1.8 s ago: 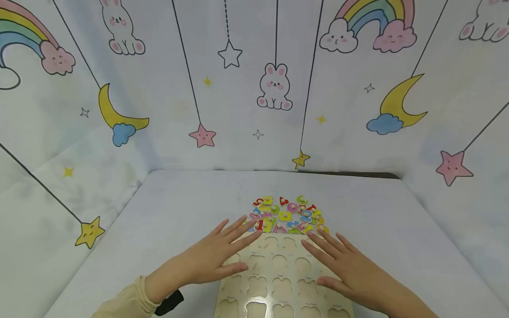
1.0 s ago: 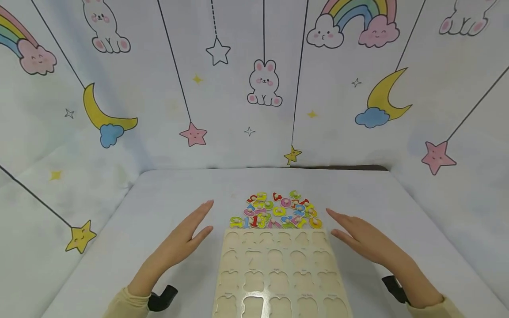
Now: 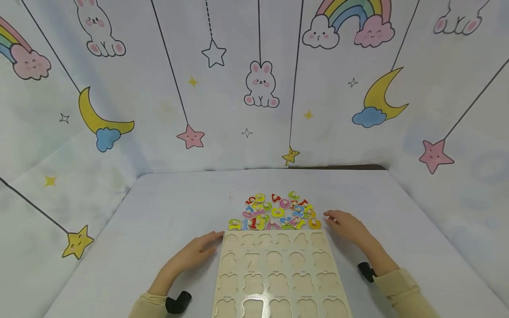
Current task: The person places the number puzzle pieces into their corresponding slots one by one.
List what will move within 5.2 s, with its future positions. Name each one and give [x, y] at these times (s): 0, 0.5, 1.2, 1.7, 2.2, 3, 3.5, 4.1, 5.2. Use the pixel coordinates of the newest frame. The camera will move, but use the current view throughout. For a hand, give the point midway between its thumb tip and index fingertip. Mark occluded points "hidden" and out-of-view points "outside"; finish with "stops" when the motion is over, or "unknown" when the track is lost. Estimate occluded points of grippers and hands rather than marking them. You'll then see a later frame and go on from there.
orange-yellow number 9 piece: [315, 224] [314, 222] [314, 219] [309, 218] [299, 250] [297, 256] stops
right hand: [327, 220] [317, 225] [314, 220] [311, 217] [302, 247] [299, 255] [299, 255] [297, 245] [299, 225]

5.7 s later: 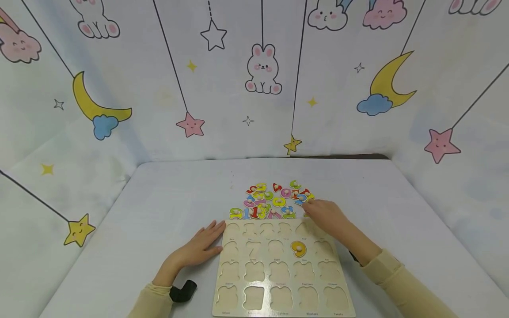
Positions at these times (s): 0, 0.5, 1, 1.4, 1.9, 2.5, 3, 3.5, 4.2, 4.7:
yellow and pink number 17 piece: [286, 223] [270, 237] [253, 282] [253, 297] stops
right hand: [308, 216] [271, 235] [251, 276] [250, 292] [251, 292] [251, 299] [276, 229] [284, 213] [288, 213] [298, 215]

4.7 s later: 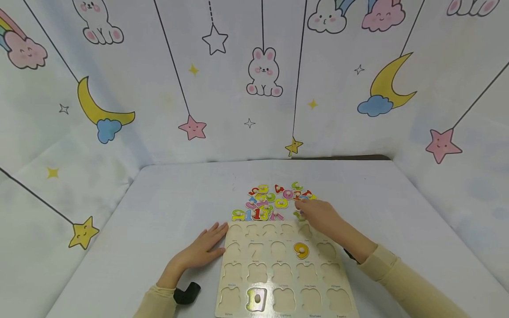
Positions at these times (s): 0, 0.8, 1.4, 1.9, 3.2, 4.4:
green and blue number 12 piece: [300, 213] [258, 265] [257, 272] stops
right hand: [300, 216] [261, 259] [260, 271] [263, 272] [274, 217] [267, 217]

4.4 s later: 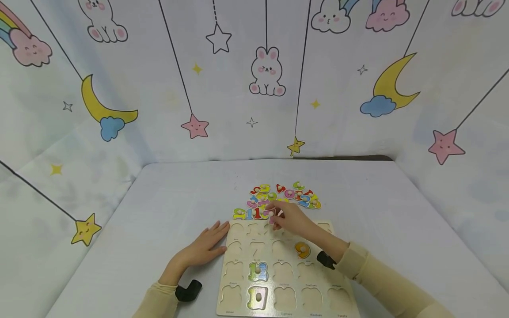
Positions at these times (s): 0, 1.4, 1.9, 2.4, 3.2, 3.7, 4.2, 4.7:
pink number 7 piece: [272, 210] [256, 248] stops
blue number 2 piece: [305, 201] [305, 201] [305, 201] [305, 201] [305, 199] [305, 198] [305, 198] [295, 209]
right hand: [269, 216] [257, 247] [257, 247] [255, 253] [285, 206] [306, 201] [305, 203] [295, 211]

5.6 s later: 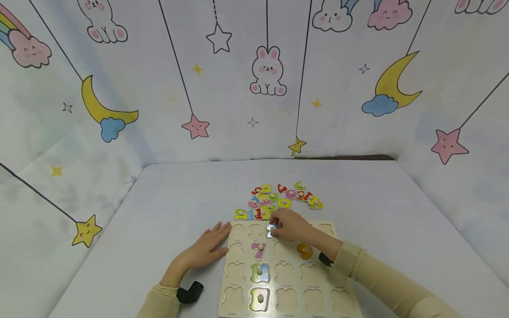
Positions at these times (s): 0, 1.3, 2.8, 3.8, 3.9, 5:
yellow and red number 11 piece: [307, 197] [307, 197] [307, 197] [263, 229] [254, 241] [234, 272]
right hand: [272, 231] [272, 231] [312, 200] [265, 225] [256, 236] [233, 268]

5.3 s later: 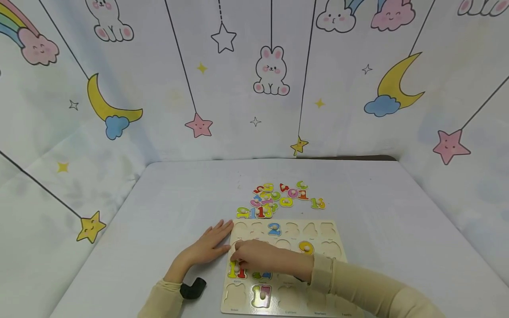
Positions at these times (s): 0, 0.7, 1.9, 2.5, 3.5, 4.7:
yellow number 8 piece: [285, 201] [285, 201] [284, 201] [291, 204] [281, 243] [283, 247]
right hand: [236, 268] [243, 263] [285, 202] [292, 204] [282, 236] [283, 245]

